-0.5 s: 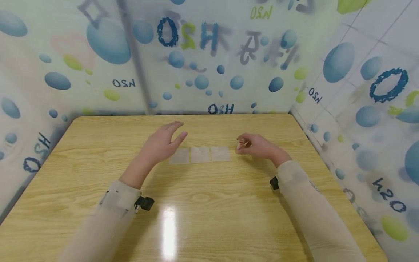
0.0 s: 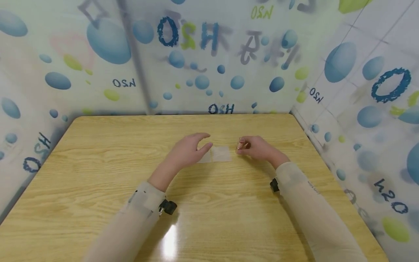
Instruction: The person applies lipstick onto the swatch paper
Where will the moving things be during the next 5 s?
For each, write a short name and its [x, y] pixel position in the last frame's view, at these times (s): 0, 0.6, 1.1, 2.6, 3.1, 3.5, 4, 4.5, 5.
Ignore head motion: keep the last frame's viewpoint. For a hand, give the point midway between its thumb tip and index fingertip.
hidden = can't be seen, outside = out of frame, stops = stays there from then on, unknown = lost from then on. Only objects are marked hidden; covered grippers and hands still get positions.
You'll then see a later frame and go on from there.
red lipstick in metallic tube: [239, 148] [240, 147] [230, 148] [216, 157] [214, 157] [214, 154] [214, 152] stops
clear lipstick cap: [240, 143] [240, 141] [228, 140] [201, 155] [199, 156] [193, 154] [187, 153] [183, 151] [173, 148]
left hand: [208, 140] [219, 142] [215, 139] [202, 156] [201, 157] [196, 155] [190, 153] [186, 151] [175, 148]
right hand: [234, 151] [234, 149] [225, 153] [207, 160] [206, 159] [206, 157] [209, 155] stops

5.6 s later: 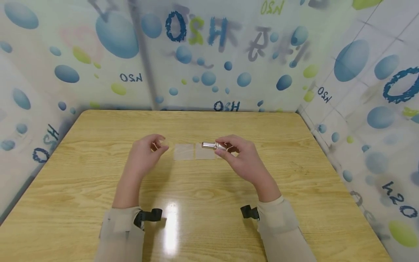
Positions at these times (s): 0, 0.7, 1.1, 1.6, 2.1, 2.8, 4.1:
red lipstick in metallic tube: [217, 146] [218, 148] [218, 147] [218, 147] [217, 149] [213, 149] [204, 150]
left hand: [163, 144] [158, 153] [158, 153] [157, 153] [156, 152] [180, 145] [202, 150]
right hand: [212, 148] [211, 149] [211, 149] [212, 149] [210, 150] [208, 151] [201, 156]

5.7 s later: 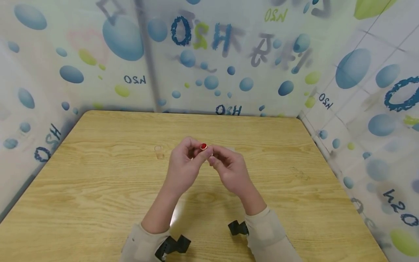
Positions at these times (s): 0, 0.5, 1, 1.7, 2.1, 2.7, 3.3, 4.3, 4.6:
red lipstick in metallic tube: [206, 150] [207, 150] [210, 148] [207, 150] [208, 151] [208, 150] [214, 147] [235, 143] [236, 145]
left hand: [204, 151] [205, 151] [206, 147] [205, 150] [205, 152] [205, 153] [210, 148] [212, 151] [214, 152]
right hand: [203, 155] [204, 155] [206, 153] [204, 155] [204, 156] [204, 156] [211, 152] [232, 144] [232, 145]

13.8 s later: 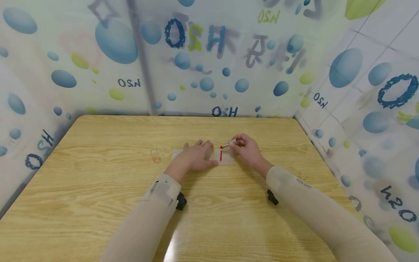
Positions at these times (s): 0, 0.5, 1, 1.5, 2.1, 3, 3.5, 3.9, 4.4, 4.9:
red lipstick in metallic tube: [229, 143] [229, 142] [224, 139] [217, 143] [208, 145] [207, 146] [206, 146] [206, 148] [207, 150] [207, 151]
left hand: [212, 153] [210, 150] [199, 150] [195, 153] stops
right hand: [227, 141] [227, 139] [221, 138] [214, 141] [205, 144] [202, 145] [202, 146] [201, 147] [203, 151] [202, 152]

